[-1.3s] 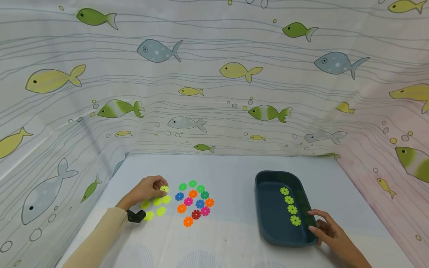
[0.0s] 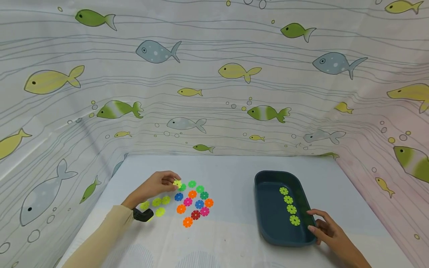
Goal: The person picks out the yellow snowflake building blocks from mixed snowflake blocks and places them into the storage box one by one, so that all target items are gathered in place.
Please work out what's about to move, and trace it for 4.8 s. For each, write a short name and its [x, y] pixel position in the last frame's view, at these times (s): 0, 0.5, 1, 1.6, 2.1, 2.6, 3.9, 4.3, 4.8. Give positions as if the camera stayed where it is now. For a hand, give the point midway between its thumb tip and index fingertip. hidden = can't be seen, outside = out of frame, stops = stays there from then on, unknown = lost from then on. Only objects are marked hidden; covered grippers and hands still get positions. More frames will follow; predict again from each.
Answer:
yellow snowflake block: [177, 184] [186, 184] [195, 185] [208, 188] [216, 188] [225, 190] [250, 202] [259, 203] [273, 209]
left hand: [174, 185] [183, 186] [192, 188] [205, 190] [213, 191] [222, 193] [247, 205] [257, 206] [272, 212]

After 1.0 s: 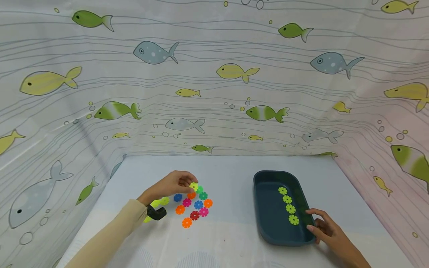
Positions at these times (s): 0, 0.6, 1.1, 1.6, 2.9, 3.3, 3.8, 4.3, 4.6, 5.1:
yellow snowflake block: [194, 186] [207, 188] [215, 189] [224, 191] [249, 202] [258, 203] [272, 209] [282, 214] [287, 216] [290, 219]
left hand: [191, 188] [204, 190] [212, 191] [221, 194] [246, 205] [256, 206] [271, 212] [281, 216] [286, 219] [289, 222]

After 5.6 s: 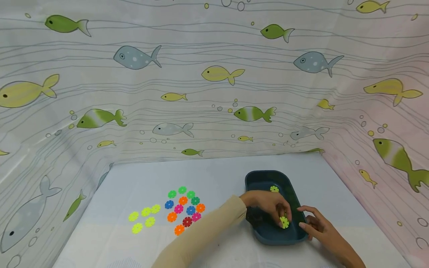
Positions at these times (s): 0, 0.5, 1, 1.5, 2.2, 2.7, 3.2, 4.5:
yellow snowflake block: [284, 222] [286, 224] [290, 232] stops
left hand: [284, 225] [284, 228] [287, 230] [287, 228] [267, 207] [249, 208] [229, 208] [176, 196]

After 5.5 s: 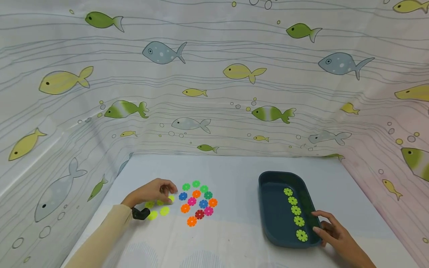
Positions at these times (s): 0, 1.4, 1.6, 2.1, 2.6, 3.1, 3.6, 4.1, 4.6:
yellow snowflake block: [171, 199] [174, 193] [177, 190] [185, 189] [193, 188] [202, 187] [210, 189] [220, 190] [229, 190]
left hand: [169, 199] [172, 194] [174, 193] [182, 191] [191, 190] [198, 189] [206, 191] [216, 192] [226, 192]

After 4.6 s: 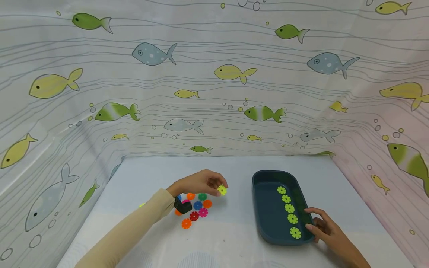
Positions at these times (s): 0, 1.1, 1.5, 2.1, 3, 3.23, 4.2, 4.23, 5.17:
yellow snowflake block: [222, 190] [246, 192] [256, 195] [269, 195] [279, 190] [277, 190] [275, 190] stops
left hand: [219, 193] [244, 195] [254, 197] [269, 197] [278, 190] [276, 189] [273, 192] [273, 191] [273, 187]

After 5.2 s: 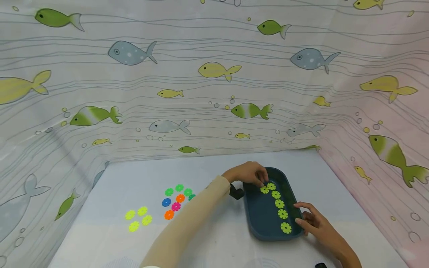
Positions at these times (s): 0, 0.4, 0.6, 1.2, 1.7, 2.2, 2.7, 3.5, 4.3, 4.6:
left hand: [262, 184] [256, 185] [249, 187] [225, 194] [205, 199] [183, 203] [161, 205] [138, 210] stops

